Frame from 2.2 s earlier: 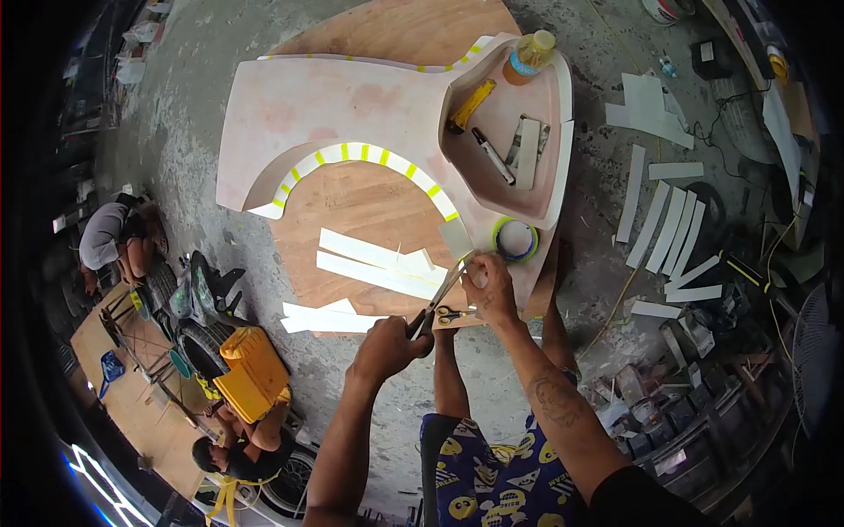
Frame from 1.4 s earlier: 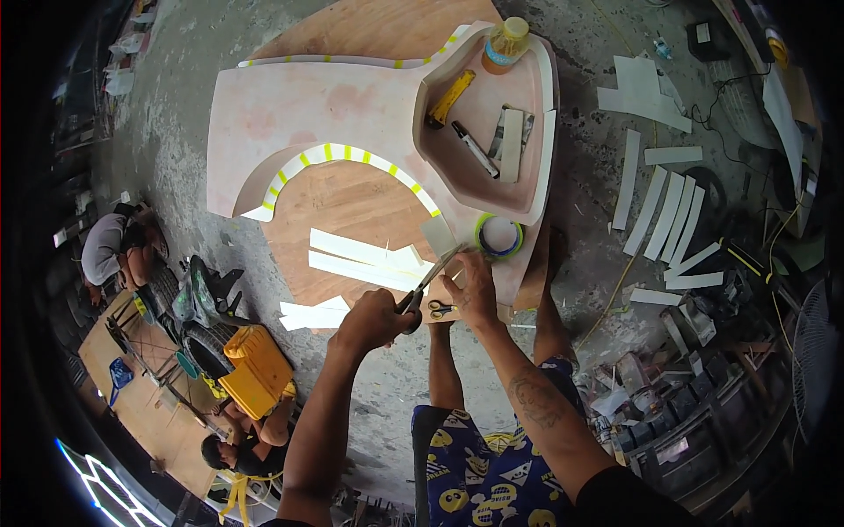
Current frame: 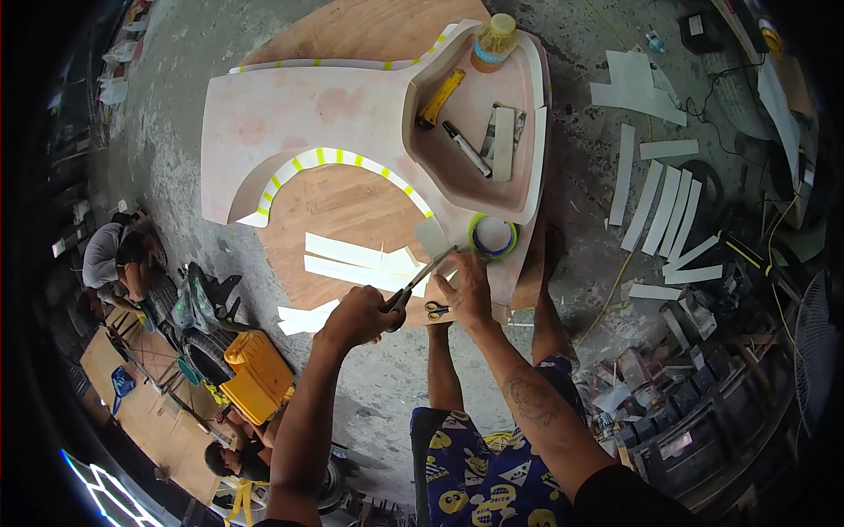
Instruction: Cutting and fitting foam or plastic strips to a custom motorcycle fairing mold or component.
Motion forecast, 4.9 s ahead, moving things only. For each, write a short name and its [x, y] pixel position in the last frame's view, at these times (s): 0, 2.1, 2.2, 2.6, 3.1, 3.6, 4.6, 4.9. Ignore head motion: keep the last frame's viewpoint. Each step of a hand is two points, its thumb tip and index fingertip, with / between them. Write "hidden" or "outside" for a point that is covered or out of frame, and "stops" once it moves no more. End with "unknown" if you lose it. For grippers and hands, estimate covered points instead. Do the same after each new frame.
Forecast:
large black-handled scissors: [407, 287] [379, 322] [370, 327] [326, 235] [343, 216] stops
left hand: [401, 313]/[382, 326] [367, 347]/[361, 351] [362, 352]/[357, 356] [344, 244]/[344, 255] [440, 251]/[439, 243] [465, 244]/[467, 247] [475, 261]/[459, 254] [472, 259]/[456, 251]
right hand: [439, 277]/[451, 256] [444, 273]/[457, 256] [446, 272]/[458, 255] [463, 258]/[460, 244] [466, 247]/[458, 239] [458, 239]/[438, 237] [475, 230]/[462, 226] [473, 228]/[459, 223]

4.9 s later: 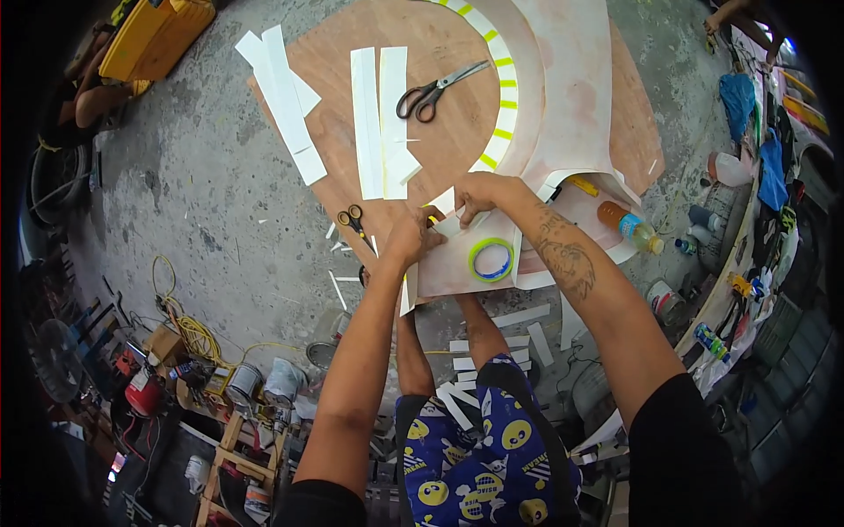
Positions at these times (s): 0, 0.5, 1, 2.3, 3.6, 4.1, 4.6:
left hand: [442, 239]/[440, 220] [442, 238]/[440, 217] [445, 240]/[441, 218] [420, 253]/[404, 238] [178, 314]/[190, 312] [183, 319]/[199, 312] [199, 384]/[201, 374]
right hand: [471, 230]/[461, 211] [470, 229]/[462, 209] [470, 229]/[460, 208] [441, 237]/[434, 212] [481, 430]/[482, 423] [402, 441]/[397, 435] [451, 435]/[448, 428]

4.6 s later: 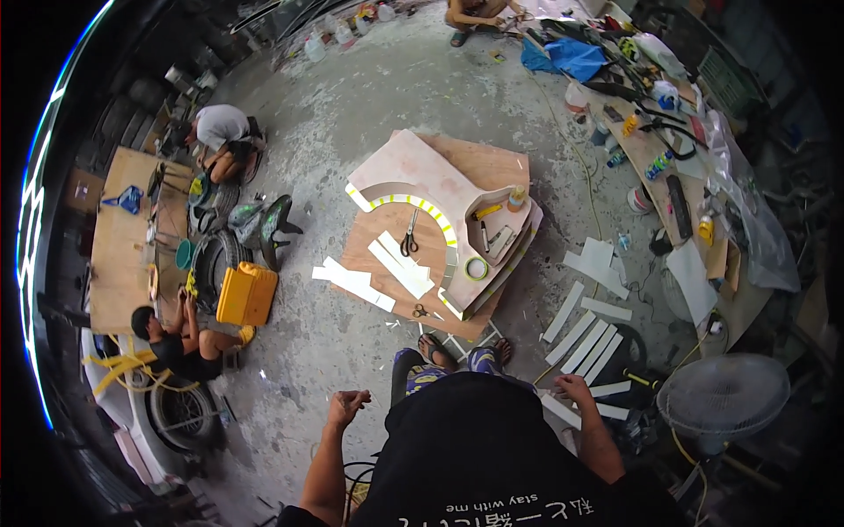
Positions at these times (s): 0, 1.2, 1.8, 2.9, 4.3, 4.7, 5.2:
left hand: [366, 390]/[367, 397] [376, 370]/[382, 361] [355, 381]/[361, 383] [264, 343]/[273, 346] [233, 284]/[249, 310] [218, 254]/[237, 277] [215, 256]/[235, 280]
right hand: [554, 378]/[554, 380] [563, 370]/[562, 373] [555, 369]/[556, 371] [389, 385]/[395, 387] [238, 303]/[242, 301] [222, 271]/[225, 265] [224, 272]/[227, 271]

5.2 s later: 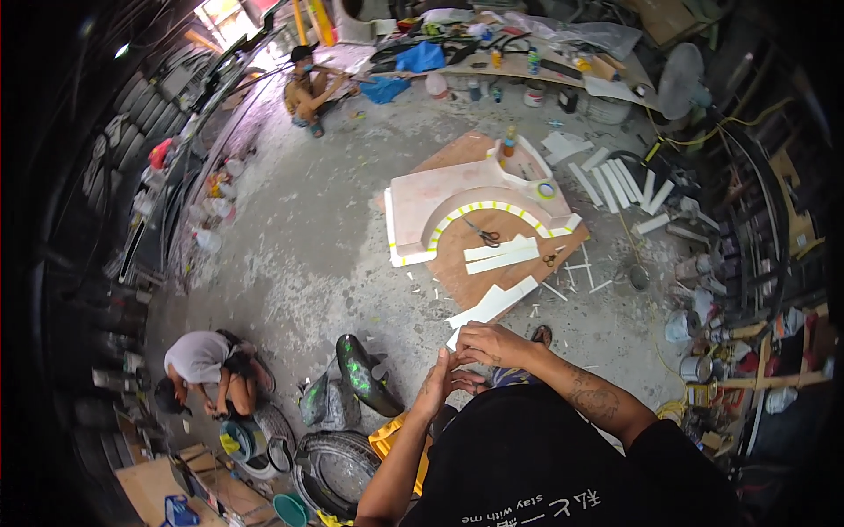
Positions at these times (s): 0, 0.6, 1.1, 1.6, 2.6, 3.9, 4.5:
round metal can: [634, 275] [634, 275] [634, 275] [632, 281] [564, 315] hidden [552, 276]
left hand: [440, 348]/[476, 354] [531, 332]/[534, 333] [595, 293]/[595, 302] [623, 288]/[612, 280] [561, 328]/[549, 327] [559, 293]/[561, 291] [519, 193]/[520, 201]
right hand: [466, 354]/[465, 349] [561, 323]/[562, 325] [646, 304]/[644, 306] [637, 298]/[644, 297] [587, 328]/[582, 314] [559, 274]/[561, 279] [542, 196]/[530, 183]

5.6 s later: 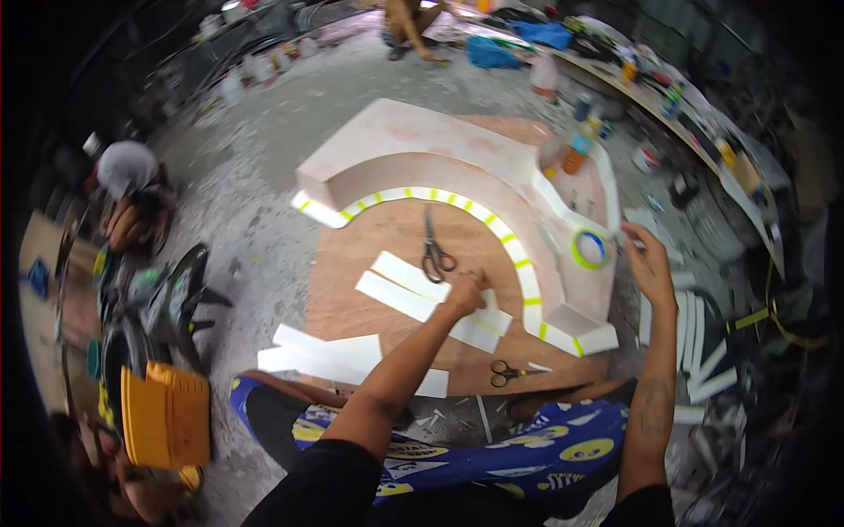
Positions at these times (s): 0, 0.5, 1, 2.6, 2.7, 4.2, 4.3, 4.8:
small white plastic offcut: [487, 302] [319, 281] [248, 275] [248, 282] [249, 280] [287, 258] [278, 258] [308, 263]
long white plastic strips: [346, 362] [346, 362] [346, 362] [367, 382] [369, 381] [503, 121] [566, 95] [790, 338]
left hand: [483, 305]/[484, 283] [330, 278]/[326, 246] [288, 282]/[273, 258] [283, 273]/[271, 253] [284, 272]/[272, 252] [271, 260]/[257, 236] [260, 258]/[251, 236] [285, 261]/[276, 239]
right hand: [628, 240]/[623, 224] [446, 278]/[450, 267] [426, 251]/[435, 237] [390, 395]/[379, 382] [392, 396]/[380, 383] [509, 153]/[516, 124] [554, 132]/[564, 103] [721, 372]/[725, 329]

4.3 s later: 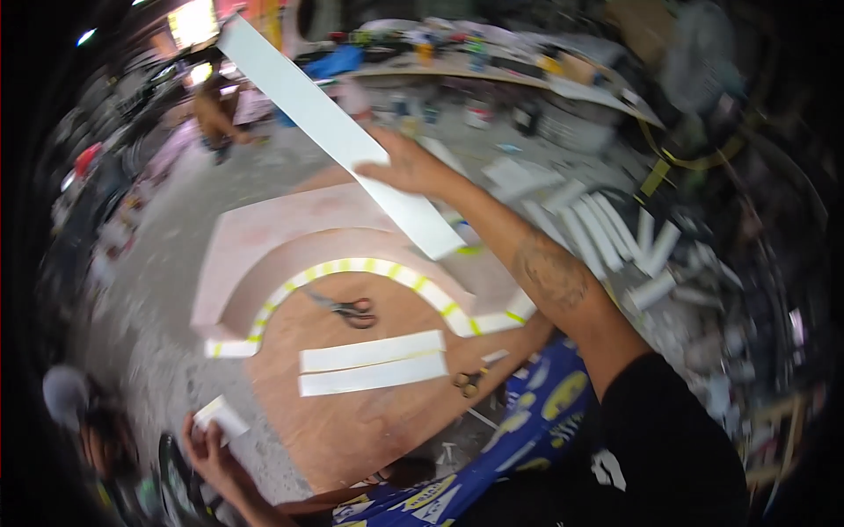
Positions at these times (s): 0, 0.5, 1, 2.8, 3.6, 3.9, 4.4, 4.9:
small white plastic offcut: [222, 420] [240, 410] [219, 420] hidden [291, 421] [296, 427] [278, 425] [274, 412]
long white plastic strips: [343, 138] [701, 189] [328, 277] [629, 350] [268, 204] [296, 215] stops
left hand: [211, 426]/[192, 411] [229, 416]/[211, 402] [209, 429]/[190, 418] [240, 404]/[228, 393] [289, 424]/[269, 416] [294, 436]/[275, 423] [276, 432]/[252, 423] [270, 414]/[249, 401]
right hand: [365, 166]/[362, 132] [649, 269]/[629, 227] [342, 374]/[328, 360] [629, 350]/[625, 345] [282, 213]/[291, 194] [293, 238]/[295, 201] [333, 379]/[324, 345] [365, 333]/[351, 311]

